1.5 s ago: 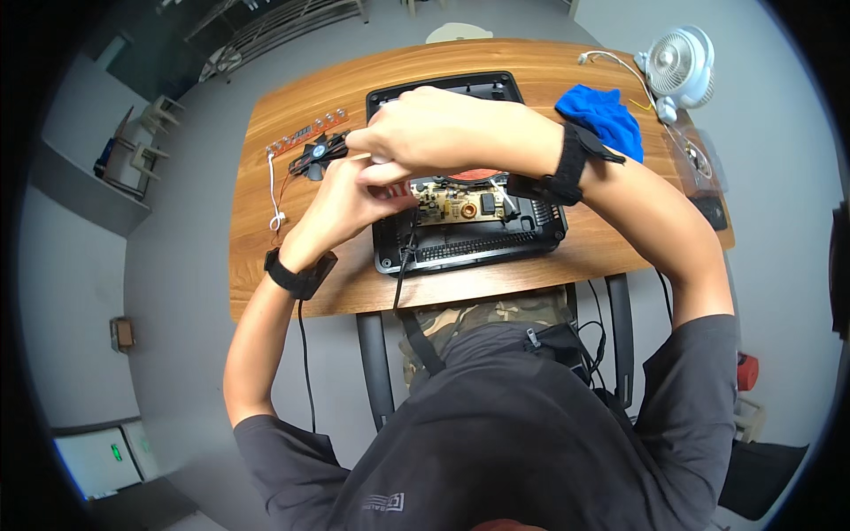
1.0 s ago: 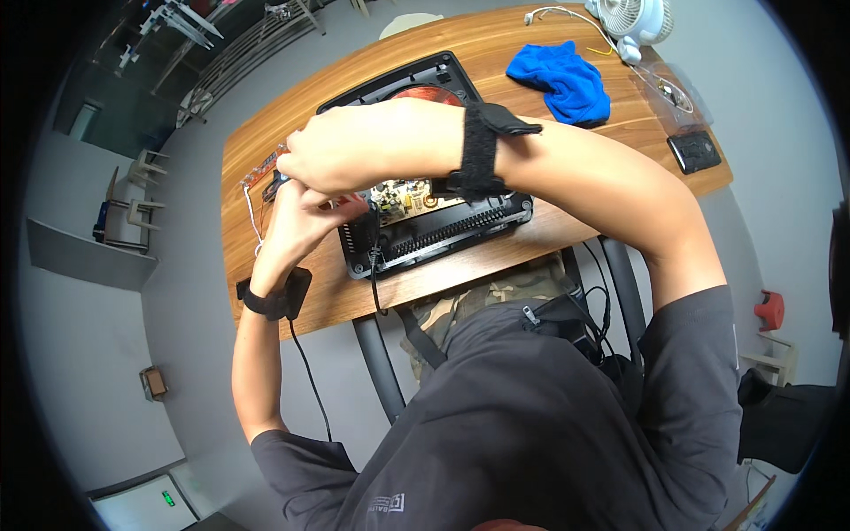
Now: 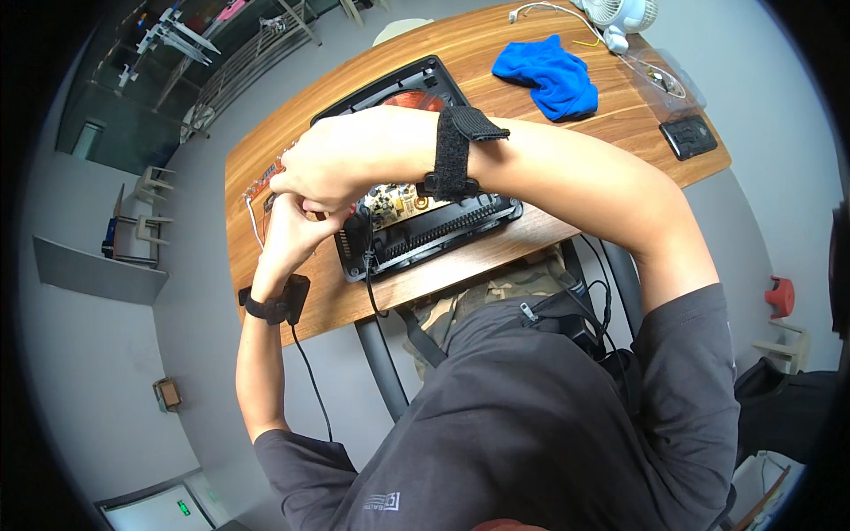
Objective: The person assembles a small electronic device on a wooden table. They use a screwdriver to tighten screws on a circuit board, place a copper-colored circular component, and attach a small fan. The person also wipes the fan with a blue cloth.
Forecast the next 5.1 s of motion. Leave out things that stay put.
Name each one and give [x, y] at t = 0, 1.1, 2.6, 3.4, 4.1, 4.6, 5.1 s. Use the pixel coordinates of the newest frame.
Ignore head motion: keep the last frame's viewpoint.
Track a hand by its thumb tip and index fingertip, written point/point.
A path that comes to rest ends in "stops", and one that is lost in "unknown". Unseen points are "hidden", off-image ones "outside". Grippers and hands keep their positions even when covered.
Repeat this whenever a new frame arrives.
red and white screwdriver: [340, 210] [334, 210] hidden [338, 212] [328, 217] [293, 167] [301, 158]
left hand: [346, 209]/[337, 193] [353, 212]/[352, 203] [349, 218]/[345, 202] [313, 240]/[309, 237] [310, 235]/[306, 235] [331, 211]/[326, 210] [338, 201]/[335, 199]
right hand: [309, 201]/[305, 186] [310, 195]/[320, 180] [323, 208]/[332, 193] [323, 216]/[323, 189] [317, 232]/[312, 198] [270, 177]/[287, 137] [276, 161]/[295, 123]

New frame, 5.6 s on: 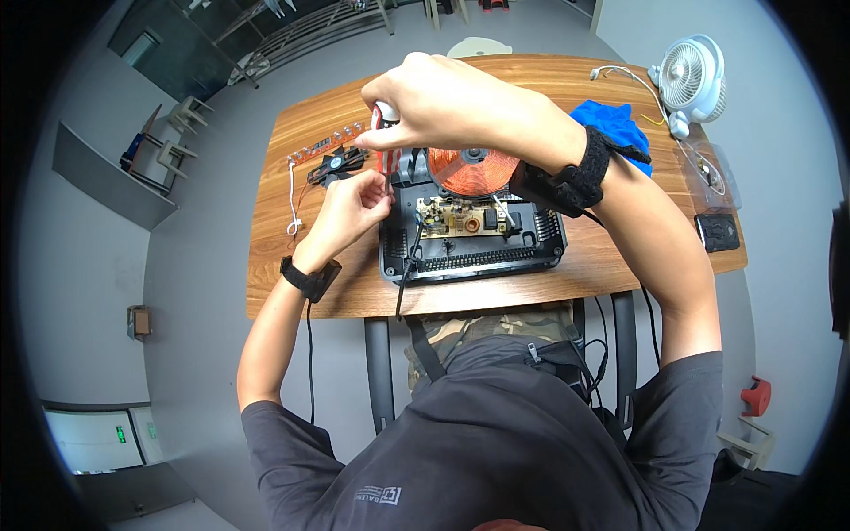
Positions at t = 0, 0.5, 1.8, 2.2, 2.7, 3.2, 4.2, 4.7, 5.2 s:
red and white screwdriver: [385, 151] [389, 153] [396, 149] [398, 151] [400, 148] [419, 134] [424, 129] [419, 144] [414, 151]
left hand: [387, 199]/[385, 197] [390, 202]/[385, 197] [392, 200]/[395, 173] [394, 204]/[399, 174] [395, 200]/[397, 173] [396, 229]/[408, 175] [416, 254]/[413, 169] [417, 254]/[411, 171] [420, 253]/[410, 176]
right hand: [364, 148]/[387, 115] [367, 148]/[390, 119] [371, 140]/[402, 115] [377, 142]/[404, 117] [373, 132]/[410, 114] [395, 115]/[427, 98] [409, 111]/[442, 100] [399, 138]/[431, 120] [395, 147]/[421, 127]

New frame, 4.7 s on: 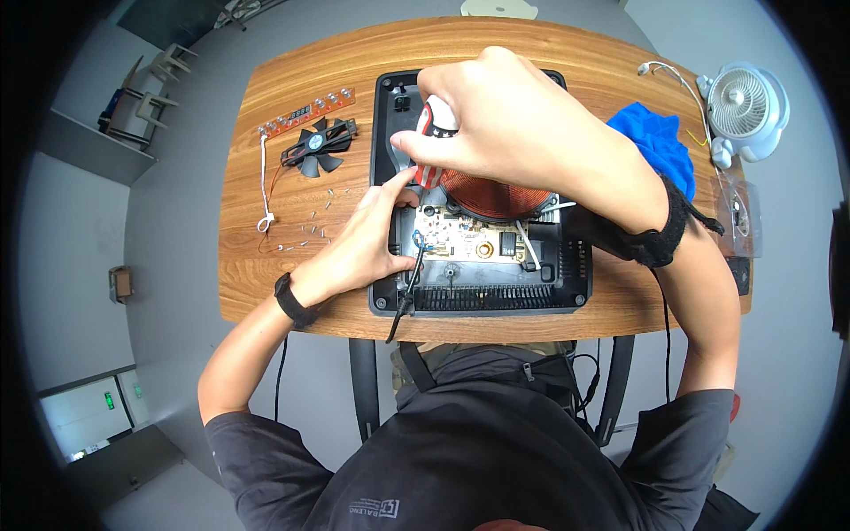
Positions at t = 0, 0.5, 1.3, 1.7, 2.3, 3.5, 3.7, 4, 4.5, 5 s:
red and white screwdriver: [432, 153] [423, 159] [408, 154] [425, 160] [416, 172] [406, 162] [406, 168] [408, 174] hidden hidden
left hand: [413, 267]/[412, 166] [417, 266]/[411, 171] [415, 260]/[413, 175] [416, 258]/[417, 171] [418, 259]/[415, 177] [414, 180]/[391, 167] [417, 185]/[396, 168] [419, 179]/[406, 164] [425, 184]/[410, 164] [415, 176]/[406, 163]
right hand: [404, 143]/[452, 115] [397, 153]/[436, 121] [388, 158]/[420, 124] [396, 144]/[440, 115] [390, 160]/[409, 123] [384, 167]/[400, 118] [390, 173]/[410, 131] [356, 177]/[415, 126] [322, 173]/[395, 145] [328, 159]/[379, 143]

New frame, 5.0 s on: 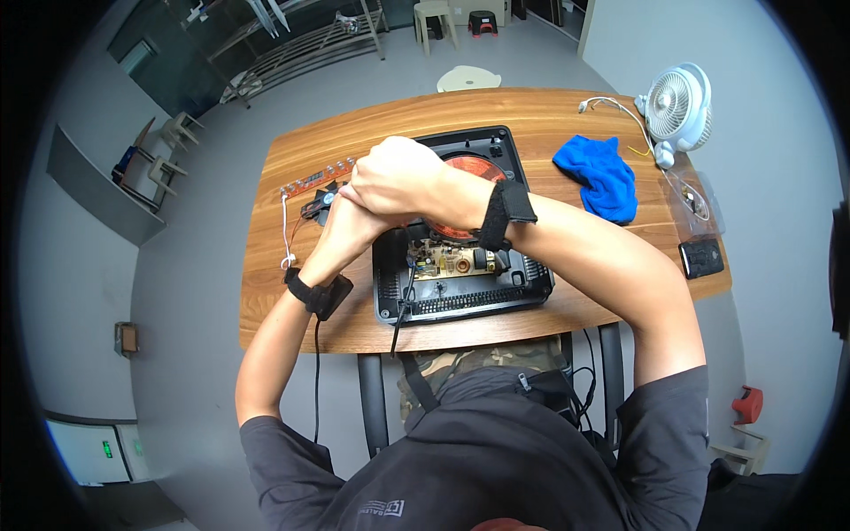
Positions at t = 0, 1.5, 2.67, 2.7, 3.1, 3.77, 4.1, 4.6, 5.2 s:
right hand: [344, 199]/[379, 190] [356, 201]/[386, 193] [356, 198]/[382, 194] [354, 198]/[382, 195] [362, 192]/[386, 181] [368, 189]/[394, 188] [364, 194]/[395, 184] [368, 194]/[388, 191] [380, 192]/[400, 186]

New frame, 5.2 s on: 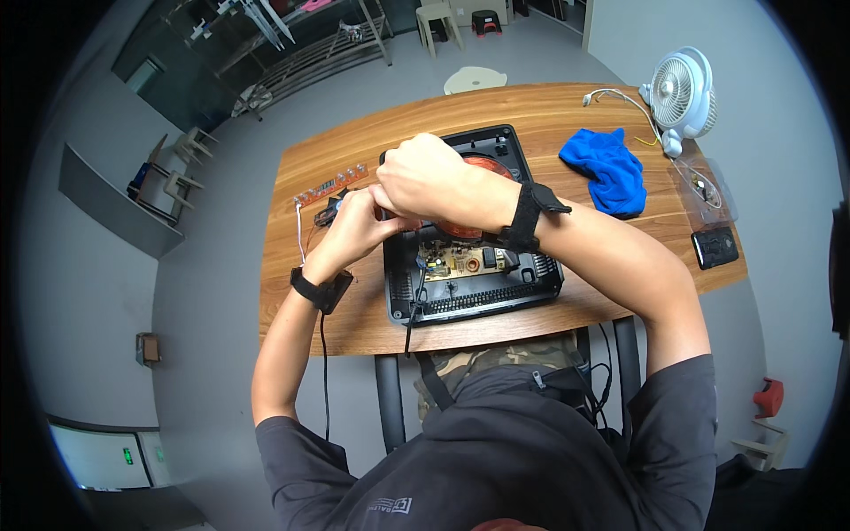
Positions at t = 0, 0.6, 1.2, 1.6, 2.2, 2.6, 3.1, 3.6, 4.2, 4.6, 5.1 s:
red and white screwdriver: hidden [409, 226] [405, 225] [403, 223] [401, 221] [403, 222] [416, 191] [571, 171] [572, 211] [571, 221] [571, 221]
round copper induction coil: [475, 194] [475, 194] [475, 194] [475, 194] [475, 194] [475, 194] [475, 194] [475, 194] [475, 194] [424, 216] [453, 197]
left hand: [412, 227]/[407, 214] [412, 232]/[415, 217] [415, 232]/[415, 219] [417, 230]/[411, 215] [409, 230]/[412, 222] [408, 232]/[407, 220] [432, 200]/[432, 183] [469, 195]/[481, 156] [393, 228]/[397, 199] [423, 236]/[431, 190] [435, 255]/[464, 180]
right hand: [386, 196]/[406, 189] [373, 199]/[414, 191] [377, 196]/[411, 187] [385, 194]/[403, 190] [377, 196]/[400, 180] [384, 211]/[415, 191] [429, 200]/[460, 170] [581, 182]/[598, 178] [580, 225]/[595, 217] [574, 212]/[599, 206] [497, 182]/[502, 160]

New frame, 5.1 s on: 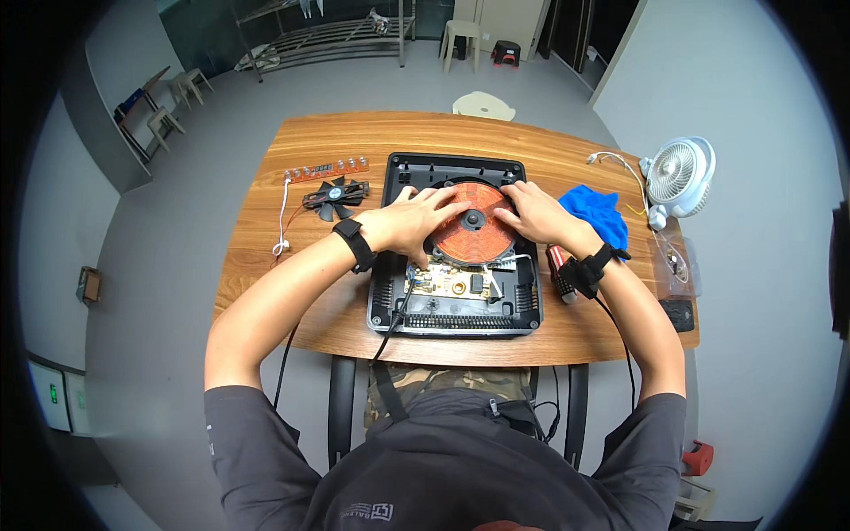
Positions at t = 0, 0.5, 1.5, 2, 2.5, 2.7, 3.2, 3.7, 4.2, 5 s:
round copper induction coil: [473, 220] [483, 222] [483, 263] [484, 261] [511, 252] [524, 250] [536, 245] [531, 246] [521, 246] [472, 248]
left hand: [419, 268]/[467, 203] [431, 261]/[469, 228] [425, 304]/[474, 251] [424, 310]/[467, 254] [421, 312]/[465, 255] [418, 313]/[462, 257] [418, 311]/[456, 254] [416, 316]/[457, 257] [418, 315]/[457, 257] [425, 304]/[457, 251]
right hand: [496, 213]/[504, 193] [492, 208]/[497, 187] [473, 236]/[477, 212] [485, 240]/[480, 218] [522, 246]/[514, 225] [512, 247]/[498, 227] [493, 237]/[486, 226] [497, 241]/[491, 232] [496, 239]/[492, 232] [507, 238]/[500, 229]

